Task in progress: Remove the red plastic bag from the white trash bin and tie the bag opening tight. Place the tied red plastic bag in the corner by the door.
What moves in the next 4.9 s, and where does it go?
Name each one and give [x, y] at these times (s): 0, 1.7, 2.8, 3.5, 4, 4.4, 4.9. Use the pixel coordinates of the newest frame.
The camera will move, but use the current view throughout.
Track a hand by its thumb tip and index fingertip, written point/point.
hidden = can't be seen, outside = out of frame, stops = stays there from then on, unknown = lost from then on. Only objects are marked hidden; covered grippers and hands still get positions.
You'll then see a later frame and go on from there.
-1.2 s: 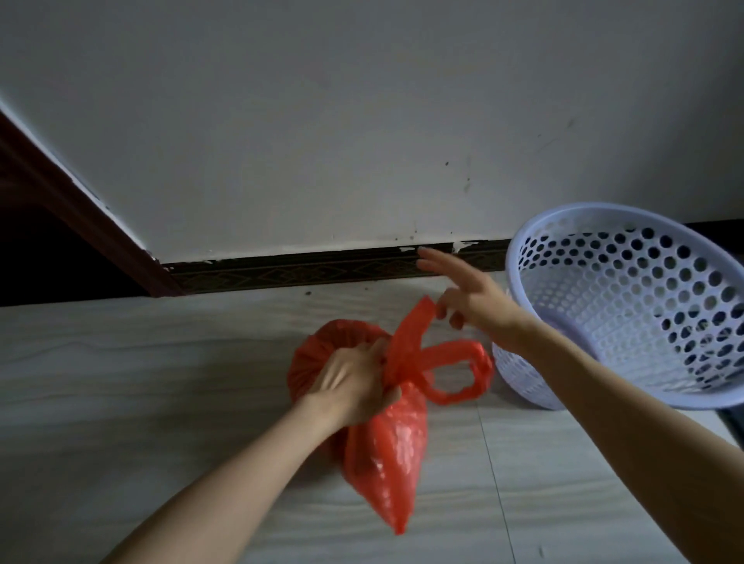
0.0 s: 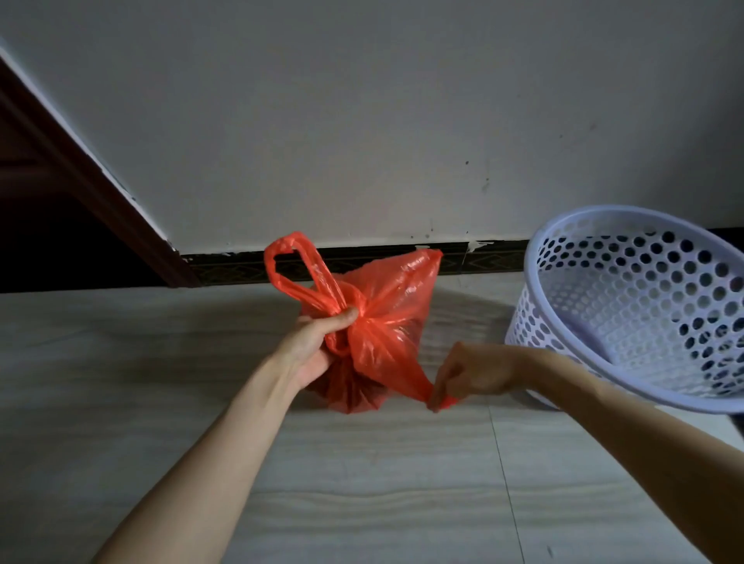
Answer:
red plastic trash bag: [366, 331] [394, 420] [104, 256] hidden hidden hidden hidden
left hand: [363, 318]/[363, 305] [388, 374]/[376, 369] outside unknown
right hand: [444, 389]/[426, 401] [404, 371]/[403, 360] [161, 133]/[181, 188] unknown

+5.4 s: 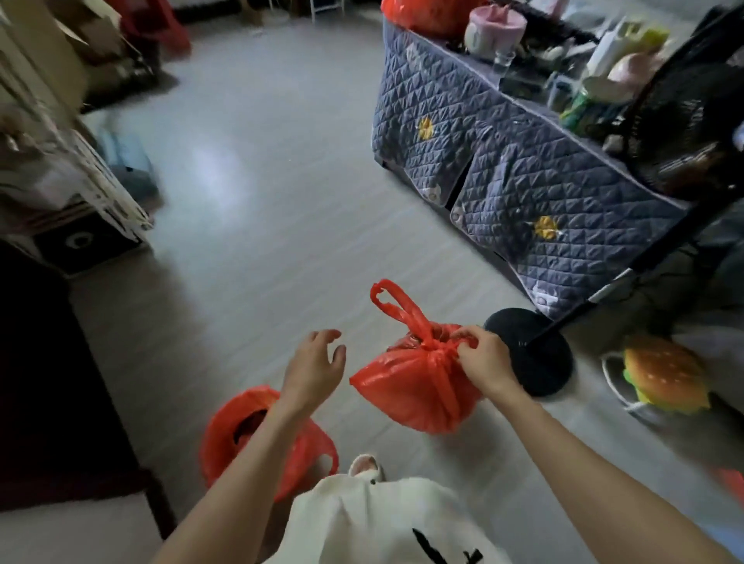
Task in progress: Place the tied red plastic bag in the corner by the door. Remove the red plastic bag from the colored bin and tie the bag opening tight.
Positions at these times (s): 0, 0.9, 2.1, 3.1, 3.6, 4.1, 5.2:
red plastic trash bag: [422, 380] [293, 20] outside outside outside [481, 1] outside
left hand: [340, 346]/[338, 333] [256, 43]/[253, 44] outside outside outside [472, 1]/outside outside
right hand: [464, 345]/[448, 338] [311, 29]/[303, 27] outside outside outside [478, 20]/[479, 23] outside

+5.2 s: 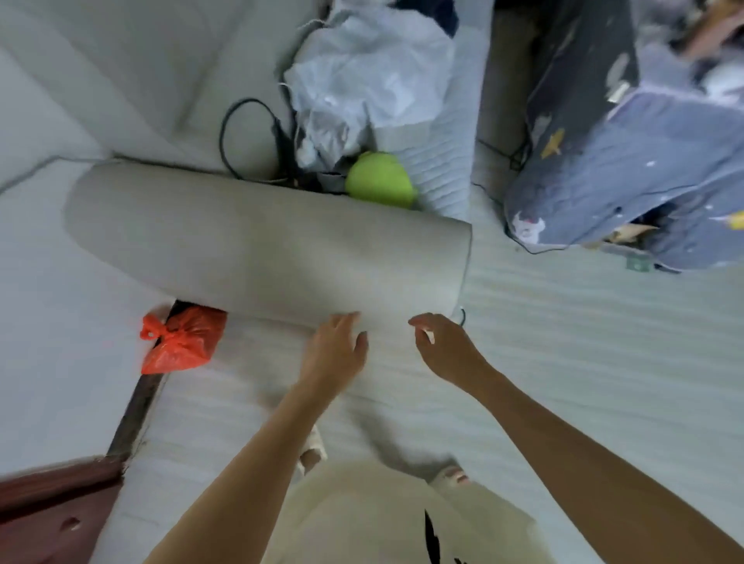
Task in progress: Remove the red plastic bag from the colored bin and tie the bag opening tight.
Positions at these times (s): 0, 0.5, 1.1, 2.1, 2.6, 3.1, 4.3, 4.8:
left hand: [361, 329]/[355, 309] outside outside outside outside outside outside outside
right hand: [418, 329]/[407, 320] outside outside outside outside outside outside outside

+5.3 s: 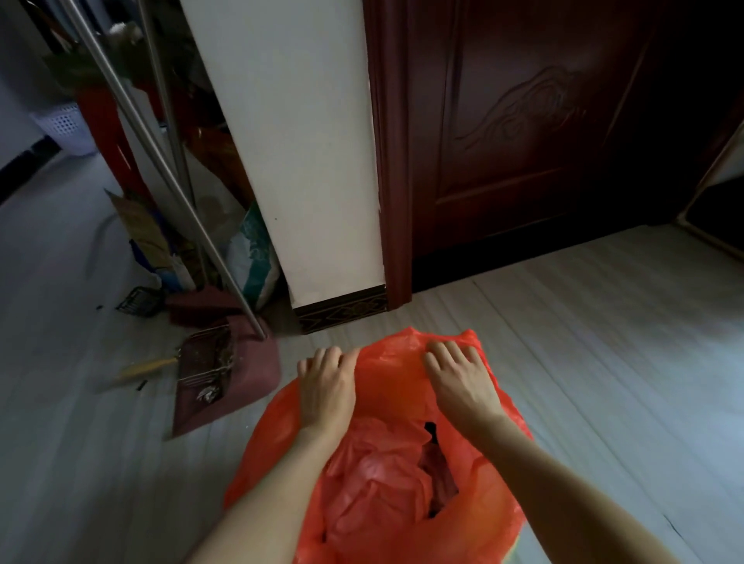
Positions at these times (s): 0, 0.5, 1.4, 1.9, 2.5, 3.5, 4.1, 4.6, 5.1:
red plastic trash bag: [389, 459] [395, 445] [382, 425] [386, 419] [379, 432] outside outside outside outside
left hand: [343, 393]/[353, 361] [361, 371]/[366, 349] [335, 449]/[357, 445] [313, 455]/[309, 438] [293, 432]/[294, 419] outside outside outside outside
right hand: [440, 374]/[433, 371] [451, 362]/[446, 354] [411, 462]/[421, 461] [461, 448]/[449, 414] [462, 392]/[460, 386] outside outside outside unknown

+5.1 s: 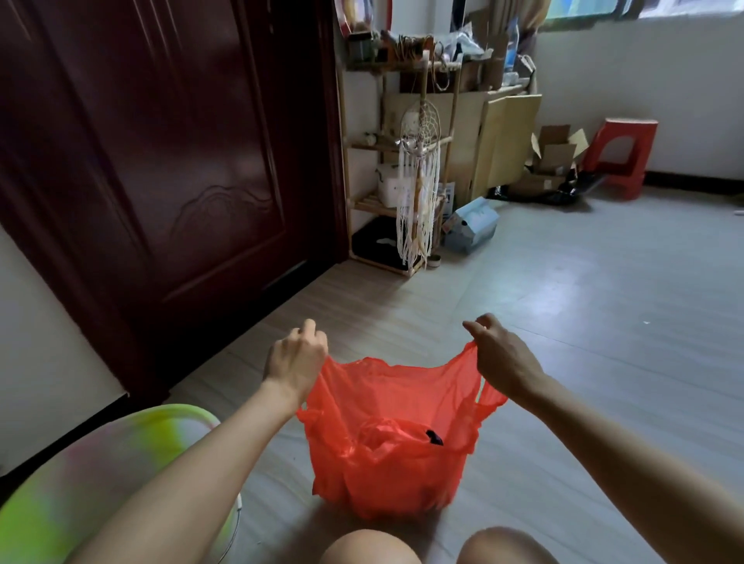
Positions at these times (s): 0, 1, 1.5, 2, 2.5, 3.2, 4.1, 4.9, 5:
left hand: [296, 377]/[305, 364] [311, 329]/[319, 344] [352, 455]/[332, 355] [379, 388]/[345, 343] [336, 393]/[336, 398] [348, 419]/[350, 410] [353, 408]/[359, 409] [379, 411]/[390, 414] [370, 414]/[372, 417]
right hand: [490, 342]/[468, 333] [473, 326]/[473, 334] [436, 431]/[442, 363] [439, 367]/[435, 375] [431, 411]/[435, 411] [419, 424]/[424, 410] [429, 414]/[422, 422] [413, 423]/[405, 422] [416, 427]/[408, 418]

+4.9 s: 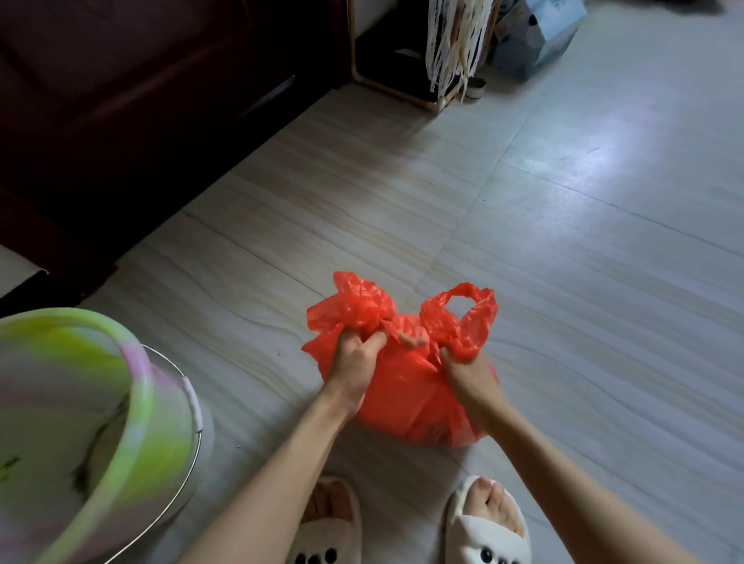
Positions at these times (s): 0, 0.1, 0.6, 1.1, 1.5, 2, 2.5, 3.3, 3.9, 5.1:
red plastic trash bag: [407, 381] [409, 384] [398, 413] [401, 416] [400, 414] [400, 411] [395, 420] [398, 430] [397, 419] [383, 408]
left hand: [389, 329]/[407, 338] [376, 329]/[379, 341] [375, 331]/[362, 336] [385, 346]/[390, 339] [378, 352]/[381, 352] [391, 369]/[396, 357] [381, 365]/[391, 356] [371, 383]/[392, 346] [372, 368]/[374, 355] [286, 342]/[294, 364]
right hand: [440, 345]/[428, 344] [444, 349]/[434, 339] [428, 361]/[429, 364] [442, 356]/[435, 362] [429, 360]/[412, 354] [441, 359]/[433, 351] [409, 367]/[398, 377] [407, 383]/[409, 390] [413, 375]/[403, 387] [438, 387]/[443, 381]

